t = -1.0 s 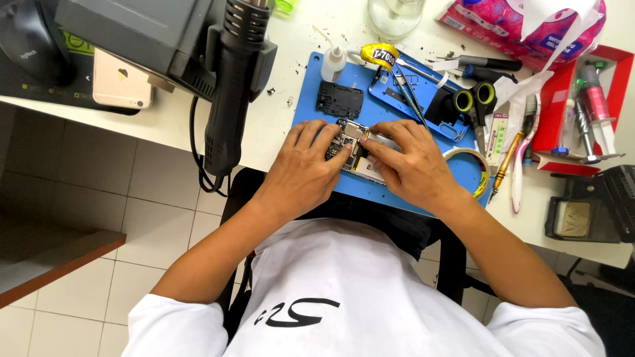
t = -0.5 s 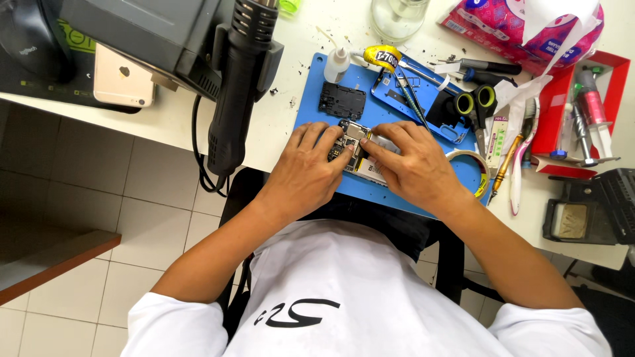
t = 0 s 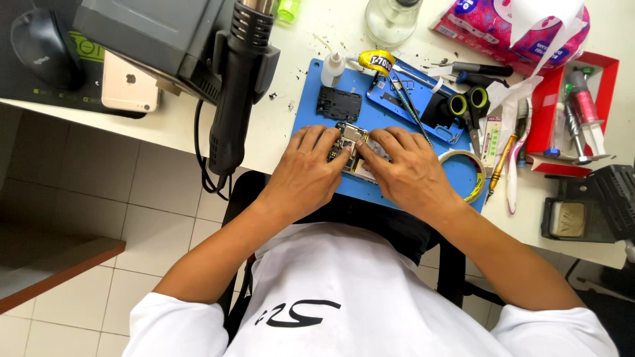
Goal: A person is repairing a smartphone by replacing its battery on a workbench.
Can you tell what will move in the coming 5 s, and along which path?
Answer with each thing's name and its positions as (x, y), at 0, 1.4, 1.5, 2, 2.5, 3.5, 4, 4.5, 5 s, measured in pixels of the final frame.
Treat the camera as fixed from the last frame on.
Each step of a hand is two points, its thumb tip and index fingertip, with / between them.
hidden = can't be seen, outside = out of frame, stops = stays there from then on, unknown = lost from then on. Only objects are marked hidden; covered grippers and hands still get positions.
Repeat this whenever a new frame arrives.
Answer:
black plastic motherboard cover: (338, 104) (338, 104) (338, 104) (340, 106) (340, 108) (344, 108) (345, 117) (350, 133) (345, 145)
left hand: (336, 167)/(347, 152) (335, 151)/(348, 143) (330, 142)/(345, 131) (319, 117)/(328, 102) (326, 109)/(324, 84) (328, 107)/(332, 96) (332, 119)/(333, 119) (333, 134)/(335, 133) (328, 125)/(329, 121)
right hand: (363, 159)/(359, 144) (362, 171)/(365, 136) (359, 147)/(362, 117) (350, 110)/(361, 97) (354, 110)/(359, 99) (379, 93)/(378, 94) (366, 114)/(366, 95) (349, 151)/(347, 110) (346, 165)/(347, 131)

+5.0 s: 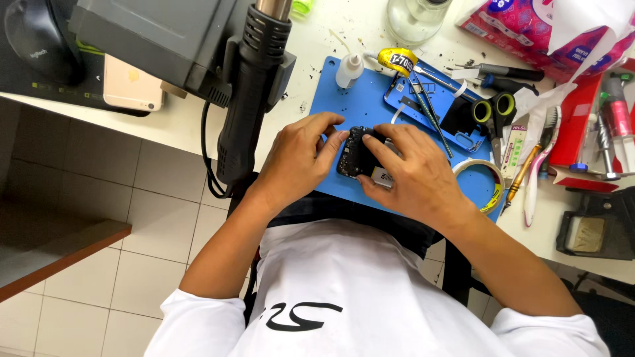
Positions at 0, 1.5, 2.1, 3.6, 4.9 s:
left hand: (344, 133)/(344, 127) (348, 167)/(351, 135) (360, 134)/(360, 129) (354, 113)/(355, 115) (351, 154)/(349, 131)
right hand: (361, 173)/(363, 139) (356, 173)/(359, 142) (360, 175)/(374, 116) (361, 174)/(369, 121) (359, 168)/(360, 137)

